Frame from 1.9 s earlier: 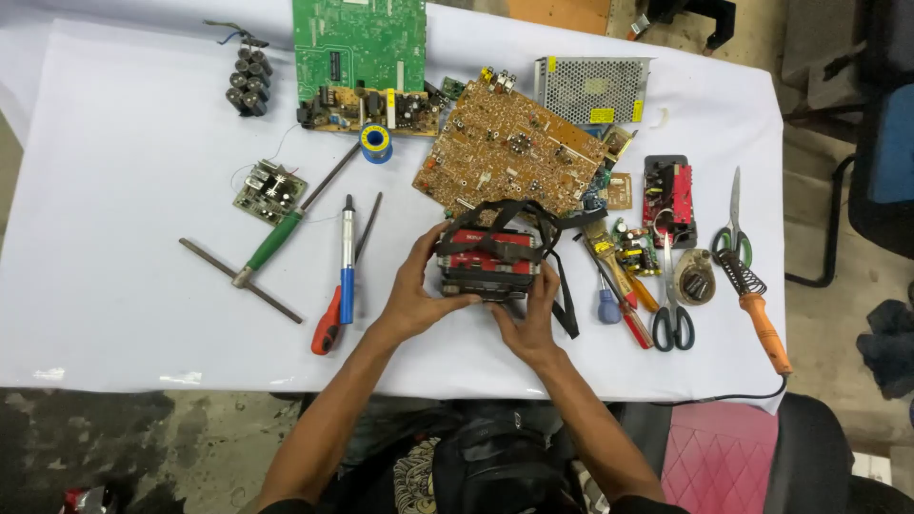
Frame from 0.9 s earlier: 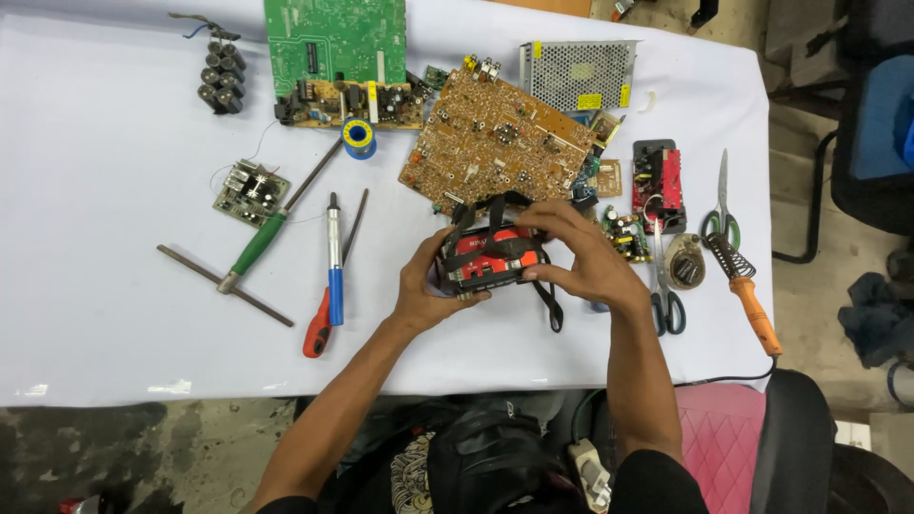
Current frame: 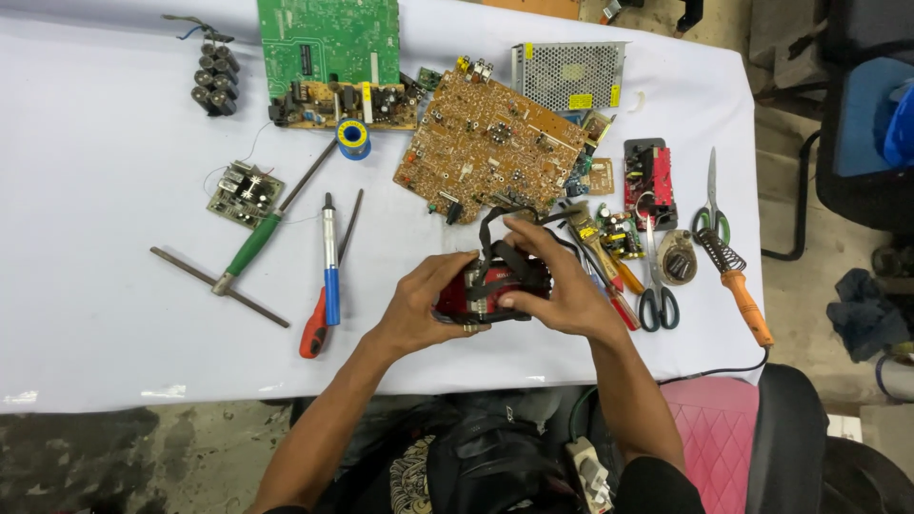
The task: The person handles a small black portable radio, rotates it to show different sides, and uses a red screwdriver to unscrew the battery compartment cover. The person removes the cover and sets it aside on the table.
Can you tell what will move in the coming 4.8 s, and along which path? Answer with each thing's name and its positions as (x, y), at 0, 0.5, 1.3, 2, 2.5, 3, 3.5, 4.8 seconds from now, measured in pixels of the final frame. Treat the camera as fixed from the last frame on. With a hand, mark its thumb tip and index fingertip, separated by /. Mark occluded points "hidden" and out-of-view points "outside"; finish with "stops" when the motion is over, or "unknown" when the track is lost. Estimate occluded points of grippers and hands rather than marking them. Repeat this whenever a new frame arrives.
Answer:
left hand: (486, 327)/(473, 254) (489, 337)/(484, 268) (471, 328)/(456, 256) (485, 319)/(468, 243) (475, 329)/(462, 259) (484, 327)/(463, 257) (487, 315)/(460, 238) (478, 311)/(452, 247)
right hand: (501, 299)/(509, 221) (604, 196)/(592, 168) (523, 318)/(515, 304) (512, 308)/(495, 308) (650, 224)/(623, 228) (542, 318)/(530, 242) (521, 246)/(529, 245) (539, 253)/(534, 254)

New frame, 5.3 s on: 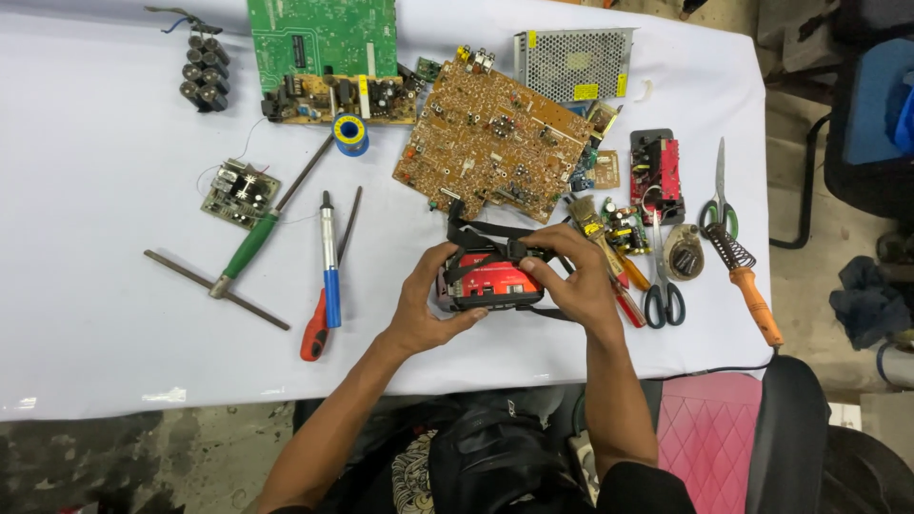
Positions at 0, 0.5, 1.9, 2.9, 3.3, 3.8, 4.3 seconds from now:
black and red portable radio with strap: (491, 280) (491, 250) (483, 238) stops
left hand: (483, 310)/(455, 246) (496, 277)/(455, 220) (501, 272)/(446, 201) (502, 273)/(454, 206) (502, 272)/(453, 209) (505, 271)/(451, 203) (508, 271)/(453, 199)
right hand: (521, 260)/(524, 241) (519, 263)/(514, 239) (519, 232)/(508, 220) (497, 259)/(480, 254) (495, 258)/(472, 254) (492, 259)/(469, 242) (491, 244)/(475, 231)

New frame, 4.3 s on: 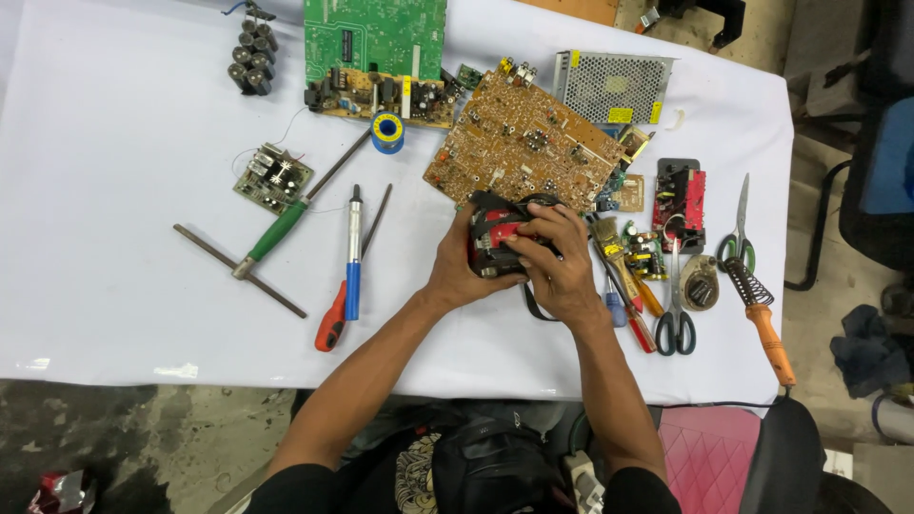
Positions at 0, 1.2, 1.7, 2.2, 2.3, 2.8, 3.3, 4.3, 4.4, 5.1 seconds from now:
left hand: (529, 282)/(483, 205) (496, 246)/(476, 204) (490, 230)/(460, 209) (477, 227)/(478, 205) (482, 230)/(481, 208) (483, 229)/(479, 209) (482, 223)/(475, 204) (484, 211)/(477, 195) (484, 216)/(476, 199) (485, 224)/(476, 206)
right hand: (519, 254)/(504, 239) (547, 246)/(554, 223) (536, 235)/(546, 222) (537, 235)/(544, 224) (533, 236)/(547, 221) (539, 235)/(537, 216) (506, 287)/(541, 239) (525, 285)/(513, 279) (524, 288)/(512, 283) (506, 291)/(531, 283)

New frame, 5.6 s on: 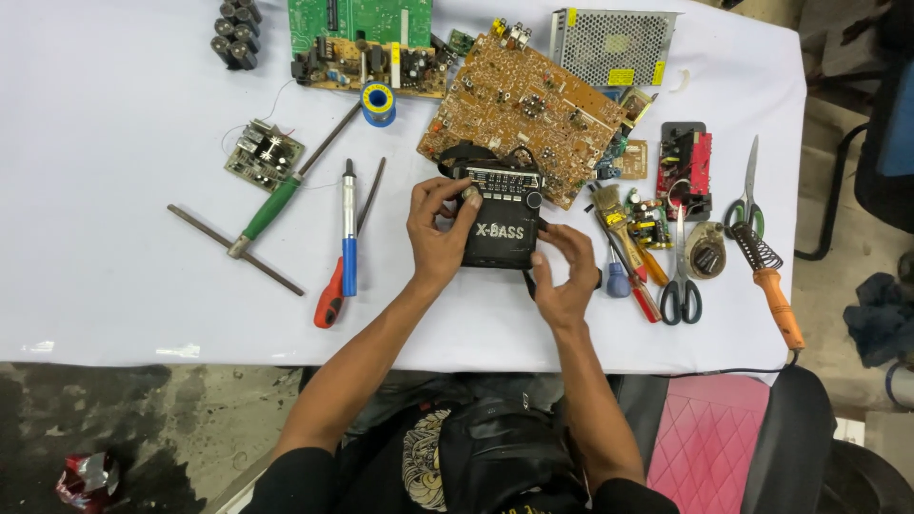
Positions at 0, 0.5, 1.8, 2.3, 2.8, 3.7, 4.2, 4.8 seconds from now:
black and red portable radio with strap: (500, 218) (500, 223) (495, 236) (501, 238) (501, 247) stops
left hand: (479, 198)/(469, 180) (478, 204)/(472, 190) (473, 212)/(464, 206) (478, 220)/(472, 195) (482, 225)/(471, 214) (473, 229)/(480, 213) (481, 227)/(473, 213) (474, 228)/(476, 212)
right hand: (536, 250)/(558, 227) (527, 203)/(536, 193) (535, 226)/(543, 194) (539, 224)/(544, 193) (548, 219)/(543, 205) (529, 239)/(531, 223) (540, 239)/(534, 213) (536, 241)/(530, 222)

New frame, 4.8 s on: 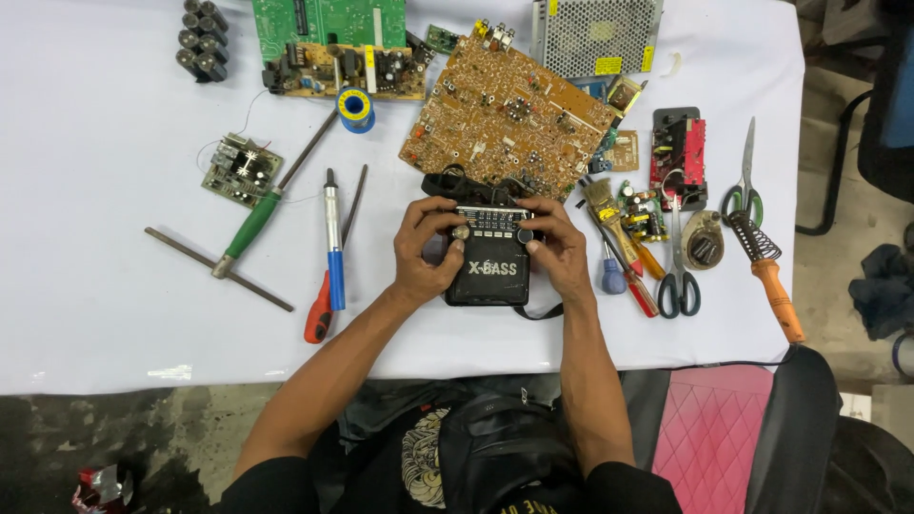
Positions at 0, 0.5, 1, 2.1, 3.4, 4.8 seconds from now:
left hand: (461, 237)/(463, 221) (464, 237)/(463, 223) (463, 237)/(461, 221) (467, 235)/(456, 210) (451, 239)/(447, 211) (445, 235)/(440, 209)
right hand: (528, 245)/(521, 225) (529, 247)/(520, 225) (531, 245)/(523, 221) (535, 238)/(532, 206) (472, 240)/(480, 201) (476, 216)/(470, 200)

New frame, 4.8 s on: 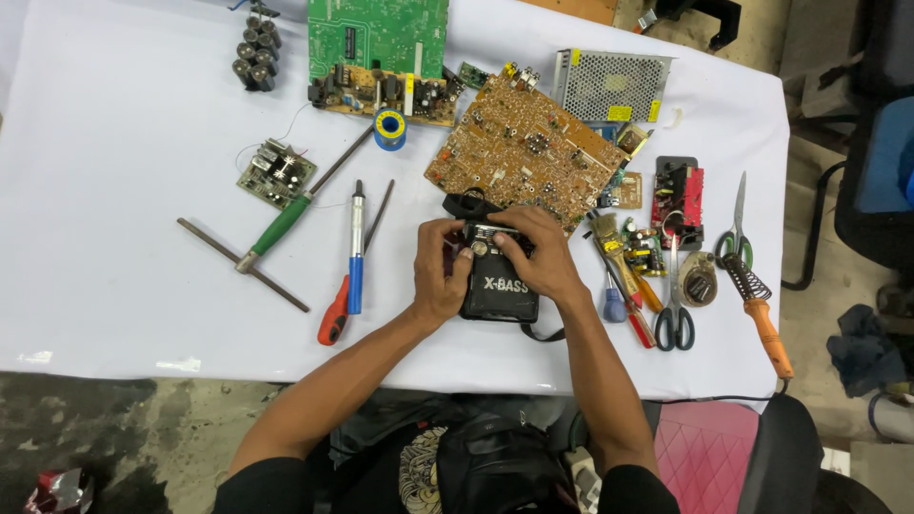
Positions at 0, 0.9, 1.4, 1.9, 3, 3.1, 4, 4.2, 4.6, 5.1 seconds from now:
left hand: (465, 249)/(461, 225) (484, 256)/(471, 218) (485, 254)/(472, 221) (491, 254)/(484, 220) (492, 254)/(486, 218) (492, 254)/(483, 216) (490, 253)/(470, 215) (488, 254)/(470, 216) (489, 252)/(473, 217) (491, 252)/(492, 221)
right hand: (495, 234)/(490, 219) (486, 238)/(488, 223) (492, 238)/(492, 219) (533, 250)/(539, 225) (538, 261)/(546, 237) (533, 255)/(545, 226) (477, 231)/(477, 209) (477, 233)/(475, 212) (482, 227)/(480, 199) (530, 258)/(532, 243)

